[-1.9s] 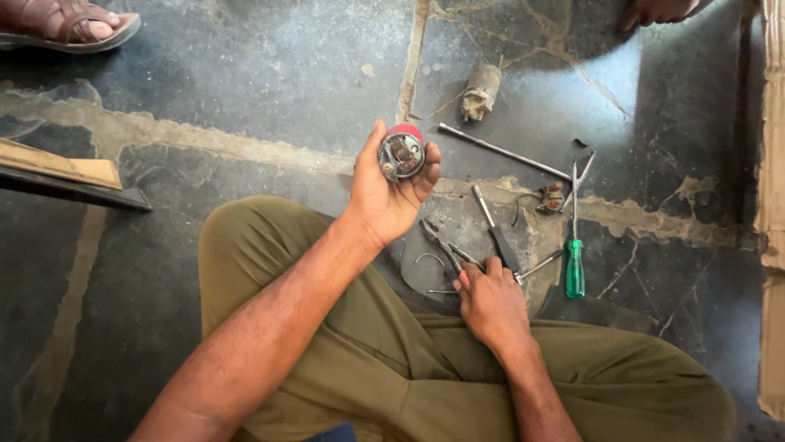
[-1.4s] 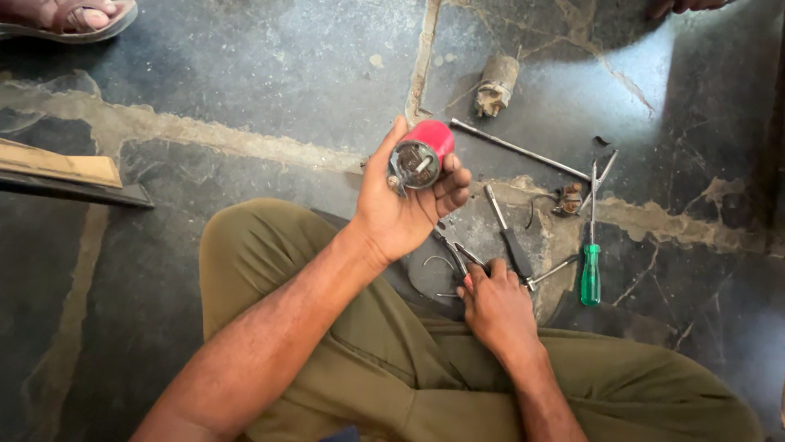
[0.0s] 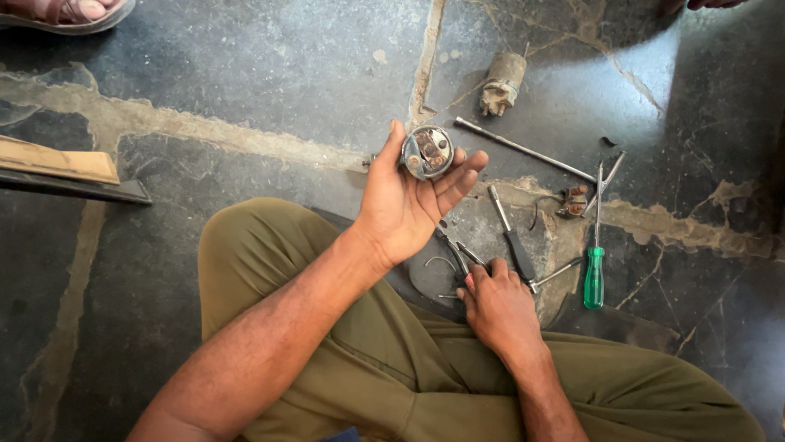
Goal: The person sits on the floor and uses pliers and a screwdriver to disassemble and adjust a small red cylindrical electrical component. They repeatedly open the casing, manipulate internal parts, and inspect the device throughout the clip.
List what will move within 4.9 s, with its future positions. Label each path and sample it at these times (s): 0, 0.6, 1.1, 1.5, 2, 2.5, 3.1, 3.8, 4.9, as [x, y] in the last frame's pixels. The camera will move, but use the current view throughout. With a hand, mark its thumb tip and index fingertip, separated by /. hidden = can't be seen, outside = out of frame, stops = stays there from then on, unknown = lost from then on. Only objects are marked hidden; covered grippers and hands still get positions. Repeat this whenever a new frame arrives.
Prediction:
red cylindrical electrical component: [427, 152] [435, 152] [443, 151] [446, 155] [429, 154] [437, 164] [438, 168] [451, 172] [462, 210]
thin long metal bolt: [449, 296] [449, 296] [449, 296] [449, 296] [449, 296] [449, 296] [449, 296] [478, 258] [440, 275]
left hand: [391, 122]/[445, 149] [397, 121]/[447, 147] [408, 119]/[460, 154] [414, 121]/[461, 166] [417, 124]/[433, 148] [444, 143]/[427, 145] [433, 132]/[448, 178] [463, 151]/[449, 167] [443, 204]/[467, 186]
right hand: [460, 290]/[473, 274] [461, 289]/[474, 272] [460, 290]/[473, 272] [460, 290]/[473, 273] [480, 273]/[493, 257] [477, 282]/[483, 275] [443, 291]/[434, 281] [503, 244]/[504, 229] [453, 265]/[471, 238]

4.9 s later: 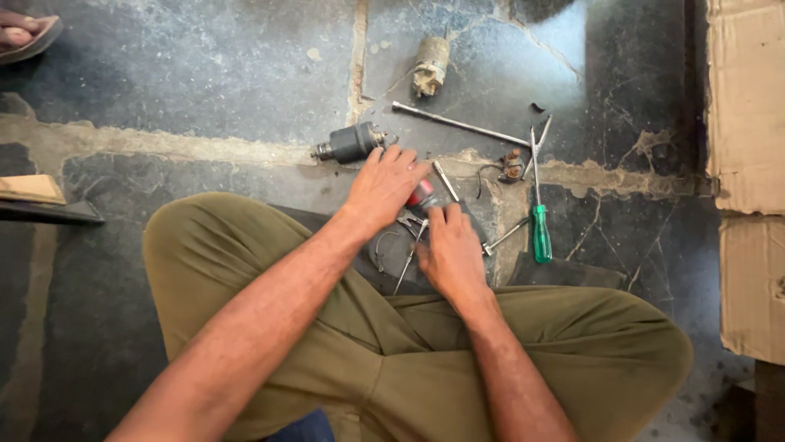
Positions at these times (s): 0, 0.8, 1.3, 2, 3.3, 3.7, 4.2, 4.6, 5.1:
red cylindrical electrical component: [420, 194] [426, 143] [432, 156] [415, 180] [395, 177] [404, 185] [413, 190] stops
pliers with one red handle: [420, 230] [479, 207] [472, 188] [450, 203] [456, 172] [499, 185] [577, 196] [450, 203] [448, 210]
left hand: [401, 191]/[421, 171] [422, 163]/[421, 127] [422, 174]/[429, 139] [403, 193]/[403, 170] [387, 194]/[382, 161] [395, 203]/[397, 175] [414, 214]/[410, 171] stops
right hand: [417, 247]/[430, 218] [484, 223]/[478, 228] [446, 212]/[463, 203] [434, 230]/[454, 220] [429, 227]/[461, 205] [458, 220]/[496, 196] [502, 236]/[604, 223] [435, 240]/[475, 186] [440, 246]/[472, 193]

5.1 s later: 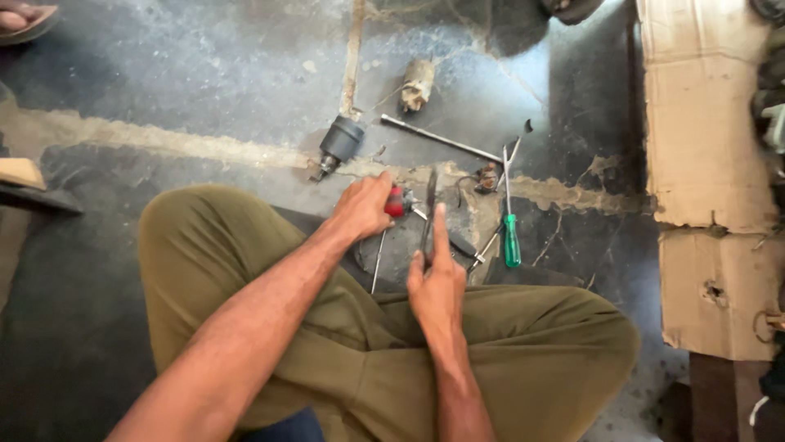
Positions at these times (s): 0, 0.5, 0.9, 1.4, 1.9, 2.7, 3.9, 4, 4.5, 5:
red cylindrical electrical component: [394, 200] [403, 197] [406, 198] [405, 197] [400, 197] [400, 206] [389, 195] [393, 190] [387, 188] [385, 177]
pliers with one red handle: [430, 214] [454, 220] [598, 199] [574, 189] [548, 171] [505, 201] [487, 216] [549, 269] [563, 307] [524, 225]
left hand: [394, 220]/[389, 184] [402, 219]/[395, 180] [406, 220]/[398, 182] [407, 221]/[396, 182] [403, 220]/[393, 180] [389, 218]/[388, 182] [398, 225]/[402, 200] [398, 220]/[400, 195] [391, 226]/[398, 194] [395, 212]/[400, 180]
right hand: [420, 250]/[452, 201] [430, 249]/[471, 204] [482, 245]/[575, 235] [482, 243]/[571, 223] [470, 242]/[547, 210] [456, 237]/[529, 204] [480, 256]/[509, 235] [513, 265]/[551, 255] [518, 277]/[558, 266] [487, 251]/[503, 233]

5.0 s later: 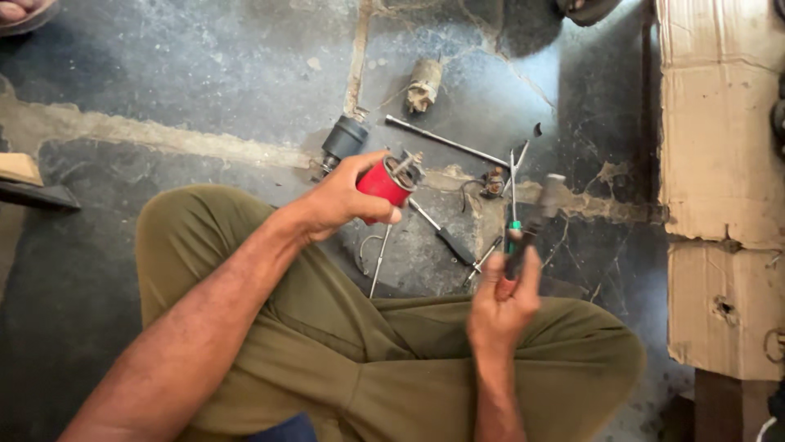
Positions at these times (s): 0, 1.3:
red cylindrical electrical component: [388, 182] [410, 212]
pliers with one red handle: [529, 233] [468, 233]
left hand: [397, 218]/[403, 185] [404, 221]/[422, 193]
right hand: [490, 259]/[506, 241] [472, 277]/[476, 238]

